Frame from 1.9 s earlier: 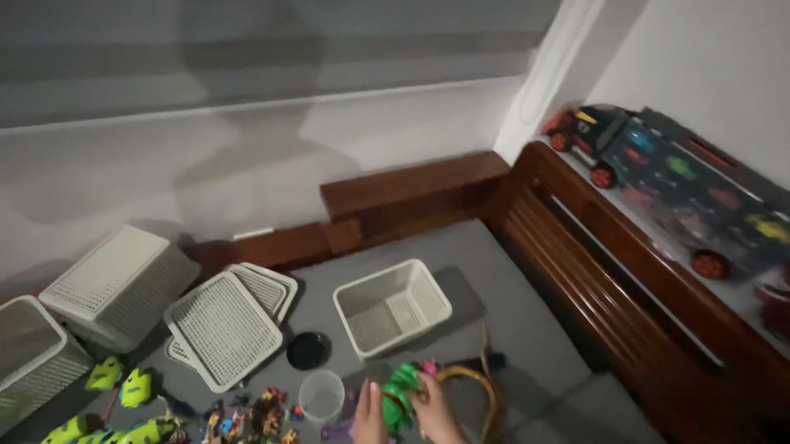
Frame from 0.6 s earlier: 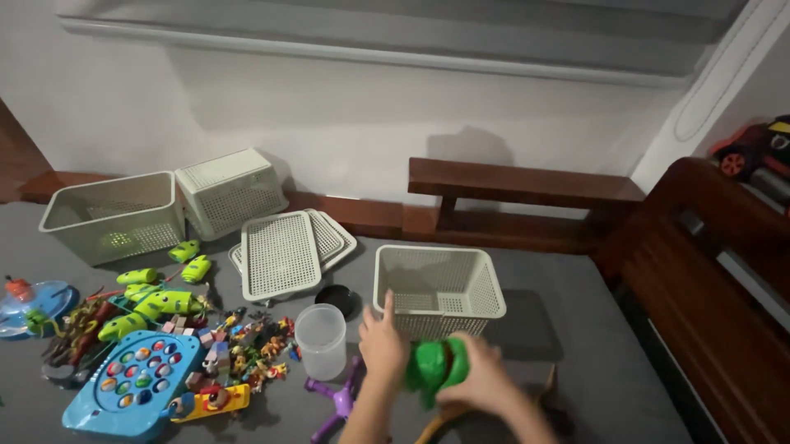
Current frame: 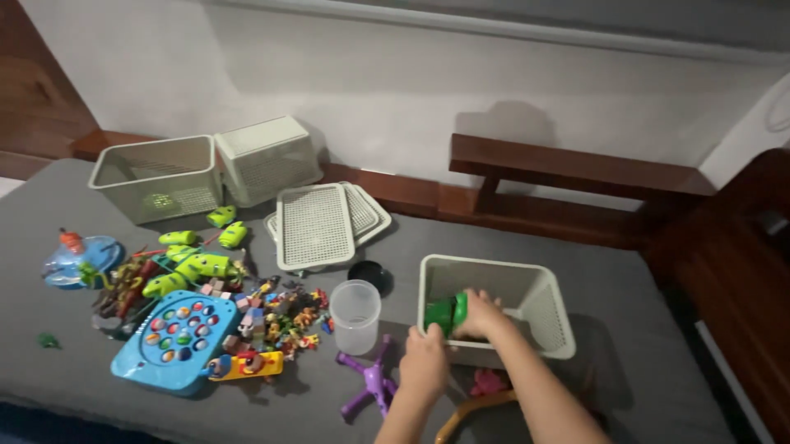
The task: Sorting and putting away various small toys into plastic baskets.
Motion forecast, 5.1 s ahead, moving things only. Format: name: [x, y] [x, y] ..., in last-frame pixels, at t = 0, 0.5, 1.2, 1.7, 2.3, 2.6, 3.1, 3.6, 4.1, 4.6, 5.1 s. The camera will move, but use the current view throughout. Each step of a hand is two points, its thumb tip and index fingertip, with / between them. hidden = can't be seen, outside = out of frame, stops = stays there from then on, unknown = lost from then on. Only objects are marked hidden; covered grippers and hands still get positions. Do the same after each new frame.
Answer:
green crocodile toy: [446, 314] [427, 392] stops
purple long-limbed toy: [372, 376] [364, 403] [389, 340] [476, 330] [453, 323] [444, 339] [441, 339] [450, 344] [460, 349] stops
yellow toy with red and blue figures: [246, 364] [246, 364] [246, 364] [246, 364] [246, 364] [232, 377] [251, 342] [458, 324] [480, 307] [506, 340] [502, 352]
pale green plastic basket: [494, 311] [490, 317] [473, 341] [467, 344] stops
left hand: [449, 348]/[436, 336] [390, 365]/[382, 323] [378, 375]/[361, 342] [468, 349]/[456, 304] [341, 360]/[342, 332] [278, 361]/[261, 345] [241, 351]/[235, 348] [452, 328]/[454, 304] [451, 349]/[440, 299] [480, 372]/[467, 349] [470, 364]/[461, 348]
right hand: [451, 336]/[463, 291] [465, 334]/[475, 329] [469, 387]/[463, 363] [492, 336]/[505, 304] [492, 319]/[497, 302] [465, 350]/[463, 334] [464, 344]/[477, 316] [464, 349]/[493, 311] [482, 337]/[496, 323] [496, 350]/[517, 340] [507, 353]/[513, 349]

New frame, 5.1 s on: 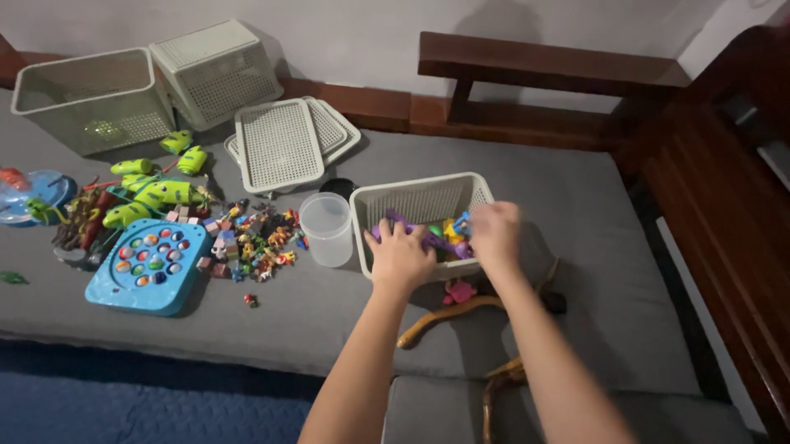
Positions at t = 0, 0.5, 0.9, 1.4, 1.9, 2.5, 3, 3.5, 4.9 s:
purple long-limbed toy: [417, 237] [420, 238] [422, 237] [420, 237] [428, 249] stops
small pink toy: [459, 292] [454, 290] [513, 237] [442, 229] hidden hidden hidden hidden hidden
orange rubber snake: [467, 305] [467, 305] [467, 305] [467, 305] [467, 321] [520, 273] [424, 177] [423, 193] [447, 236]
brown rubber snake: [504, 371] [504, 371] [504, 371] [504, 371] [504, 371] [504, 371] [504, 371] [504, 371] [467, 202]
left hand: [431, 246]/[423, 234] [431, 256]/[411, 225] [431, 251]/[410, 223] [436, 247]/[413, 232] [448, 267]/[445, 255] [512, 286]/[490, 241] [404, 219]/[377, 207] [391, 234]/[379, 204] [437, 188]/[438, 176]
right hand: [467, 237]/[473, 233] [445, 300]/[466, 267] [507, 239]/[521, 213] [445, 221]/[456, 211] [473, 324]/[470, 295] [524, 235]/[516, 213] [469, 205]/[468, 187] [464, 219]/[460, 190] [495, 206]/[490, 158]

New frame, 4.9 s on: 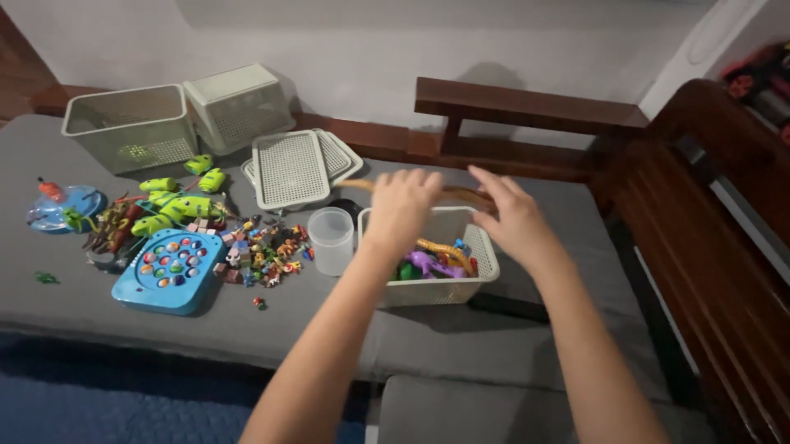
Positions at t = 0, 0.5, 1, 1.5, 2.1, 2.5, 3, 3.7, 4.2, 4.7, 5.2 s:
brown rubber snake: [451, 194] [431, 207] [427, 234] [457, 284] stops
brown studded toy with yellow tip: hidden hidden hidden hidden outside outside [515, 319] [409, 277] [385, 158] stops
pale green plastic basket: [428, 255] [428, 255] [428, 255] [424, 251] [429, 257] [447, 282] [444, 298] [453, 299] [449, 297] [431, 223] [418, 175]
left hand: [431, 198]/[432, 188] [394, 222]/[387, 211] [389, 244]/[389, 237] [395, 273]/[390, 267] [412, 291]/[407, 267] [419, 321]/[427, 312] [440, 343]/[428, 283] [399, 271]/[404, 269] [399, 261]/[402, 255] [417, 207]/[413, 199] [423, 166]/[421, 167]
right hand: [477, 211]/[472, 173] [469, 230]/[479, 214] [469, 237]/[463, 235] [459, 244]/[461, 235] [491, 329]/[490, 312] outside [522, 360]/[521, 298] [421, 282]/[428, 293] [432, 348]/[437, 326] [420, 252]/[420, 247] [408, 223]/[415, 207]

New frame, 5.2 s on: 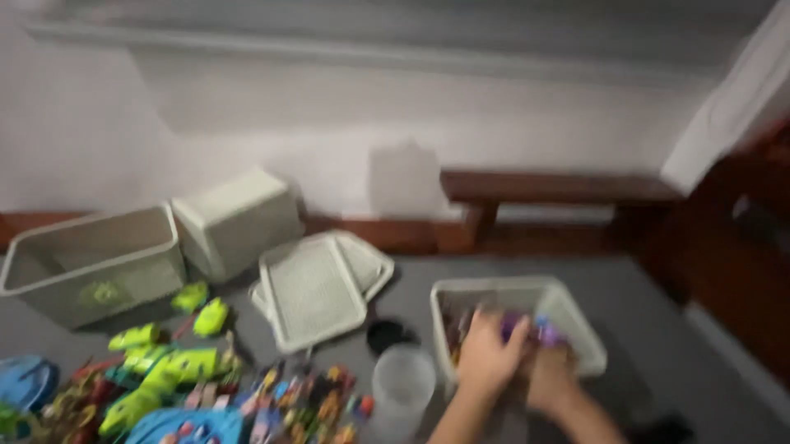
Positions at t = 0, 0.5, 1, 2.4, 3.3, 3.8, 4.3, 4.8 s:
pale green plastic basket: [516, 333] [498, 307] [474, 277] [471, 287] stops
perforated basket lid: [311, 292] [311, 292] [311, 292] [338, 242] [463, 269] [462, 264] [474, 265] [474, 265]
clear plastic jar: [404, 388] [404, 388] [404, 388] [404, 388] [404, 388] [404, 388] [404, 388] [375, 363]
left hand: [525, 323]/[511, 317] [485, 295]/[482, 289] [413, 239]/[414, 246] [366, 265]/[368, 258] [405, 255]/[395, 240] [413, 253]/[401, 239] [393, 282]/[381, 266] [371, 398]/[359, 331]
right hand: [496, 386]/[497, 359] [481, 354]/[491, 345] [470, 313]/[469, 308] [474, 251]/[477, 246] [497, 254]/[508, 229] [499, 250]/[507, 238] [476, 264]/[480, 252] [358, 387]/[350, 323]

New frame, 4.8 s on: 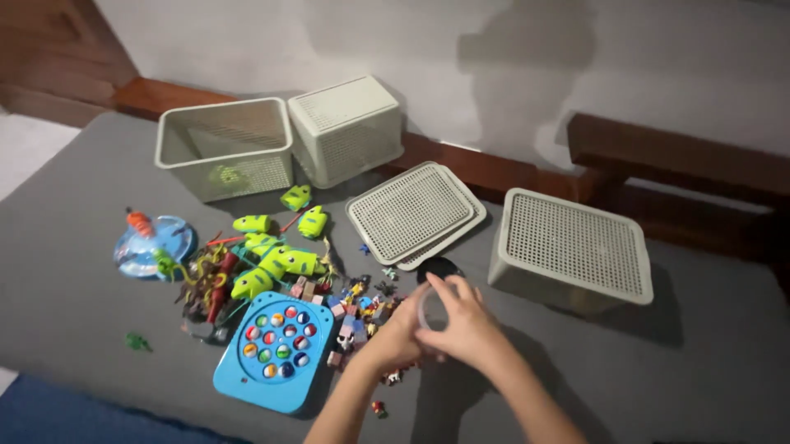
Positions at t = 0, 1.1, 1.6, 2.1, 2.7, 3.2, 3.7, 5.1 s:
clear plastic jar: [436, 310] [321, 335] [338, 374] [319, 405] [322, 396] [327, 381] [340, 376] [350, 377]
pink block figure: hidden hidden hidden hidden hidden [316, 404] [463, 375] [433, 441]
left hand: [430, 348]/[433, 284] [332, 370]/[294, 313] [357, 411]/[301, 359] [346, 438]/[291, 393] [341, 435]/[292, 386] [343, 428]/[302, 378] [352, 420]/[311, 369] [356, 417]/[321, 364]
right hand: [422, 339]/[427, 275] [394, 350]/[394, 323] [402, 335]/[407, 309] [390, 343]/[396, 313] [363, 360]/[355, 338] [344, 366]/[342, 349] [467, 351]/[472, 339] [398, 421]/[418, 356]

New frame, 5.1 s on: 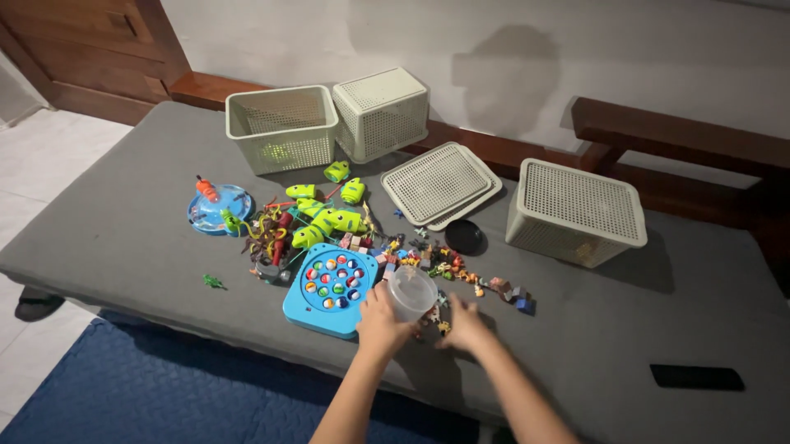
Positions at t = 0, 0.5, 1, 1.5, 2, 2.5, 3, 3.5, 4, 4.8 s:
clear plastic jar: [411, 294] [405, 295] [400, 297] [404, 294] [404, 292] [405, 298] [398, 300] [392, 293] [401, 291] [403, 287]
handful of tiny figurines: [439, 316] [432, 298] [399, 277] [404, 299] [402, 298] [399, 303] [396, 308] [391, 300] [395, 297] [399, 291]
handful of tiny colorful figurines: [467, 276] [467, 276] [467, 276] [467, 276] [454, 268] [404, 281] [400, 307] [394, 299] [397, 295] [402, 289]
right hand: [441, 347]/[455, 298] [433, 289]/[431, 286] [394, 295]/[389, 284] [454, 293]/[483, 263] [455, 268]/[453, 260] [409, 289]/[398, 276] [408, 330]/[431, 280] [391, 300]/[403, 267] [417, 268]/[417, 255] [421, 273]/[432, 237]

